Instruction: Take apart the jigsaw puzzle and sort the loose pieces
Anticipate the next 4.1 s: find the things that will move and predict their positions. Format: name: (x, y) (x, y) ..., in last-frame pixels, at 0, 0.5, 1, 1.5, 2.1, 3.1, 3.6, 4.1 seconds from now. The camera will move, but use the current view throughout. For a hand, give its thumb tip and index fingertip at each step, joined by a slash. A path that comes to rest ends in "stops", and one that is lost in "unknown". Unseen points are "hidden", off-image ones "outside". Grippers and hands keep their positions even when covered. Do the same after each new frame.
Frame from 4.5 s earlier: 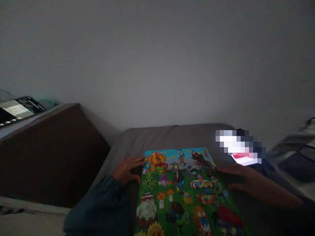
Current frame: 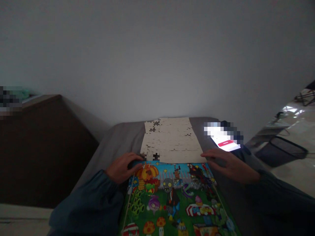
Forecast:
cartoon-printed wooden puzzle board: (175, 206) (178, 215) (176, 204) stops
left hand: (142, 165)/(143, 162) (134, 179)/(138, 165) (148, 137)/(146, 135) (152, 140)/(153, 132) (149, 132)/(152, 128) (155, 151)/(159, 138) (160, 159)/(164, 150) (162, 144)/(160, 136)
right hand: (208, 164)/(200, 157) (201, 171)/(193, 150) (187, 137)/(185, 129) (186, 138)/(184, 125) (185, 130)/(182, 122) (183, 163)/(183, 140) (185, 150)/(182, 147) (180, 156)/(181, 141)

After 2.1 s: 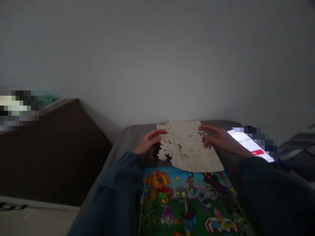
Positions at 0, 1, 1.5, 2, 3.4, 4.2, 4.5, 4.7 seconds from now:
left hand: (163, 137)/(166, 132) (170, 158)/(172, 143) (175, 167)/(179, 156) (176, 150)/(174, 141) (178, 172)/(181, 151) (171, 143)/(172, 136) (170, 145)/(174, 140) (169, 141)/(173, 140)
right hand: (203, 136)/(199, 126) (200, 174)/(200, 147) (204, 159)/(199, 154) (197, 165)/(197, 147) (198, 157)/(197, 146) (200, 155)/(197, 146) (197, 158)/(192, 151) (199, 155)/(194, 150)

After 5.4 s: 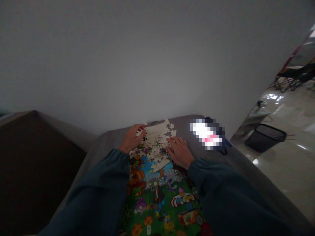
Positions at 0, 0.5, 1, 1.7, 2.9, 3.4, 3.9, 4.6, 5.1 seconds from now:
jigsaw puzzle pieces: (155, 143) (161, 142) (152, 148) (157, 151) (155, 153) (157, 151) (154, 154) (154, 152) (156, 151)
left hand: (147, 131)/(148, 127) (173, 133)/(172, 127) (149, 134)/(148, 130) (152, 149)/(153, 139) (150, 145)/(154, 141) (155, 151)/(154, 140) (149, 144)/(154, 142) (151, 147)/(155, 142) (160, 163)/(160, 145)
right hand: (167, 147)/(166, 141) (170, 146)/(168, 146) (170, 147)/(168, 143) (168, 149)/(165, 142) (170, 146)/(165, 143) (168, 148)/(167, 140) (167, 149)/(164, 144) (169, 150)/(167, 146) (163, 160)/(163, 145)

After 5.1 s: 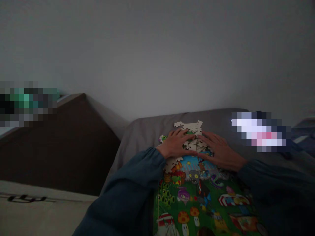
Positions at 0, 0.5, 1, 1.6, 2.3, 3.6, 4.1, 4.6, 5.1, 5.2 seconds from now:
left hand: (196, 154)/(195, 136) (183, 134)/(188, 127) (188, 139)/(191, 134) (190, 145)/(190, 133) (185, 136)/(183, 123) (186, 130)/(184, 130) (186, 130)/(182, 131) (179, 128)/(178, 125) (178, 152)/(184, 136) (180, 142)/(184, 134)
right hand: (199, 152)/(197, 137) (204, 142)/(198, 138) (200, 145)/(197, 135) (193, 132)/(199, 118) (189, 119)/(187, 118) (209, 138)/(204, 136) (209, 137)/(202, 132) (208, 139)/(202, 135) (206, 143)/(203, 135) (209, 139)/(204, 134)

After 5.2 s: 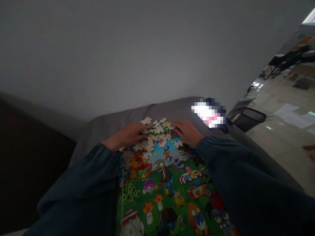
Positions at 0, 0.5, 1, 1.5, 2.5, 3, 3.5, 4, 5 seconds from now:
left hand: (147, 137)/(151, 127) (147, 148)/(151, 137) (143, 128)/(146, 127) (139, 125)/(148, 126) (146, 126)/(149, 124) (148, 127)/(151, 125) (142, 124)/(147, 123) (156, 144)/(157, 141) (150, 139)/(151, 123)
right hand: (174, 129)/(170, 125) (174, 149)/(168, 130) (178, 125)/(173, 122) (176, 131)/(170, 129) (176, 132)/(171, 129) (176, 132)/(171, 130) (177, 132)/(171, 132) (176, 133)/(171, 132) (175, 140)/(171, 130)

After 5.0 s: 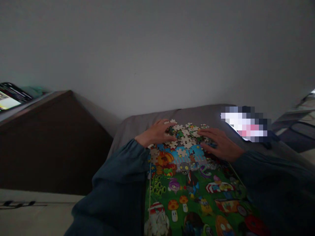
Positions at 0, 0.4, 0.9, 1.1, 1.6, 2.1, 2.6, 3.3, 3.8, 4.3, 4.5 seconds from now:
left hand: (175, 140)/(176, 125) (173, 137)/(178, 128) (165, 121)/(165, 113) (168, 126)/(167, 119) (172, 135)/(171, 133) (168, 125)/(168, 125) (171, 136)/(174, 129) (183, 143)/(185, 139) (170, 129)/(171, 127) (158, 147)/(165, 128) (161, 141)/(167, 132)
right hand: (201, 145)/(196, 135) (196, 144)/(193, 133) (202, 135)/(196, 132) (201, 134)/(195, 128) (188, 142)/(190, 127) (196, 128)/(192, 126) (190, 135)/(184, 129) (187, 138)/(183, 131) (187, 139)/(184, 135) (189, 139)/(187, 138) (192, 136)/(186, 135)

